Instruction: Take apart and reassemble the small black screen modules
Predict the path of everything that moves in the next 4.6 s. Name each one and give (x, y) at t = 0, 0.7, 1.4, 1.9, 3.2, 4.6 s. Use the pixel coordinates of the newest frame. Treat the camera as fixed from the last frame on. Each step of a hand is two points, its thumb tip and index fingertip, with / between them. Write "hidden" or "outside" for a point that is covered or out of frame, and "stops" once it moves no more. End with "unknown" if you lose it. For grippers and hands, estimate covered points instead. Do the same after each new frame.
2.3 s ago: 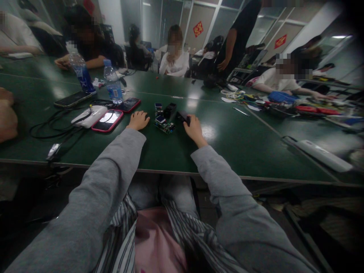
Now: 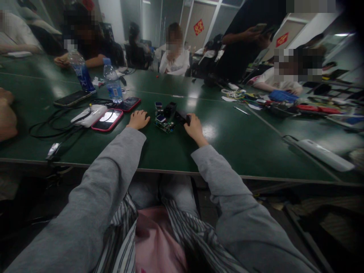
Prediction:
black module casing: (182, 118) (182, 118) (182, 118) (182, 118) (190, 113) (187, 116)
right hand: (187, 124)/(187, 115) (188, 125)/(187, 115) (187, 125)/(187, 115) (187, 124)/(187, 115) (195, 116)/(195, 112) (187, 114)/(186, 113)

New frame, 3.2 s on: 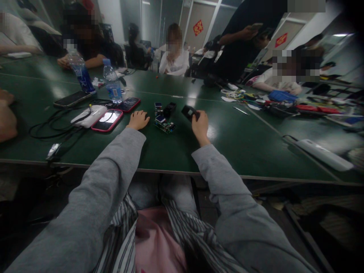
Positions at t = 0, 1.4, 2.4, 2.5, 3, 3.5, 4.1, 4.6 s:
black module casing: (189, 113) (187, 117) (185, 118) (184, 118) (245, 141) (286, 151) stops
right hand: (195, 116)/(195, 113) (187, 115)/(186, 113) (190, 115)/(192, 115) (184, 121)/(189, 115) (232, 144)/(235, 134) unknown

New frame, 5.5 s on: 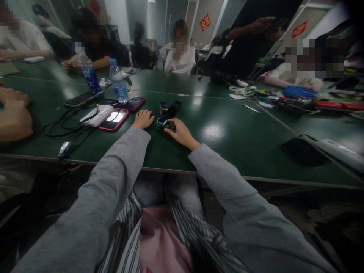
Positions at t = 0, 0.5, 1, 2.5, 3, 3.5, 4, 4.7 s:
right hand: (165, 129)/(166, 122) (169, 121)/(170, 125) (170, 121)/(173, 124) (169, 123)/(172, 124) stops

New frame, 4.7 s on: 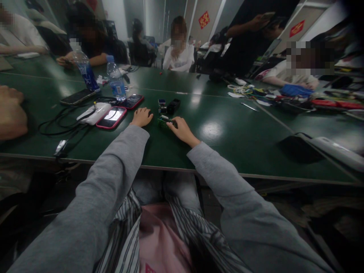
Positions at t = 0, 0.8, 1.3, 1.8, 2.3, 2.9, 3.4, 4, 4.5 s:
green circuit board with screen: (164, 121) (165, 122) (165, 122) (165, 122) (165, 122) (165, 122) (165, 122) (165, 121) (180, 120)
right hand: (166, 123)/(170, 123) (166, 123)/(170, 123) (167, 123)/(170, 123) (167, 123)/(170, 123) (166, 123)/(169, 123) (167, 123)/(170, 124) (166, 123)/(170, 124) (168, 122)/(170, 123) (185, 115)/(186, 123)

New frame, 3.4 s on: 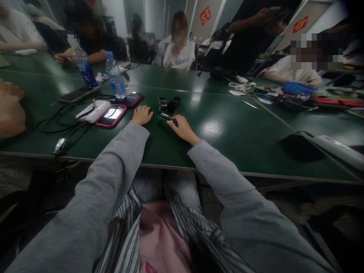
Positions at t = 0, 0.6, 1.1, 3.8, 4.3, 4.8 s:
black module casing: (303, 148) (303, 148) (303, 148) (290, 142) (243, 139) (148, 111)
green circuit board with screen: (165, 120) (166, 119) (180, 118) (292, 135) (213, 120) (148, 107)
left hand: (152, 112)/(151, 108) (152, 112)/(150, 108) (152, 112)/(151, 108) (152, 112)/(151, 108) (153, 112)/(151, 109) (141, 96)/(144, 99)
right hand: (166, 121)/(170, 122) (168, 120)/(171, 121) (186, 112)/(186, 121) (295, 127)/(298, 135) (241, 140)/(244, 131) (164, 107)/(165, 102)

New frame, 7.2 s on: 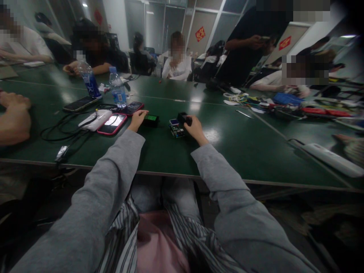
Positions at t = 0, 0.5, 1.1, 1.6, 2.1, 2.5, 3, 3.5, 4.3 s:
black module casing: (184, 119) (190, 119) (192, 120) (191, 120) (192, 123) (194, 124) (232, 143) (253, 148) (306, 160)
right hand: (185, 124)/(187, 117) (190, 122)/(194, 117) (174, 127)/(174, 118) (193, 117)/(195, 112) (194, 116)/(199, 116) (200, 115)/(201, 119) (236, 150)/(238, 136) unknown

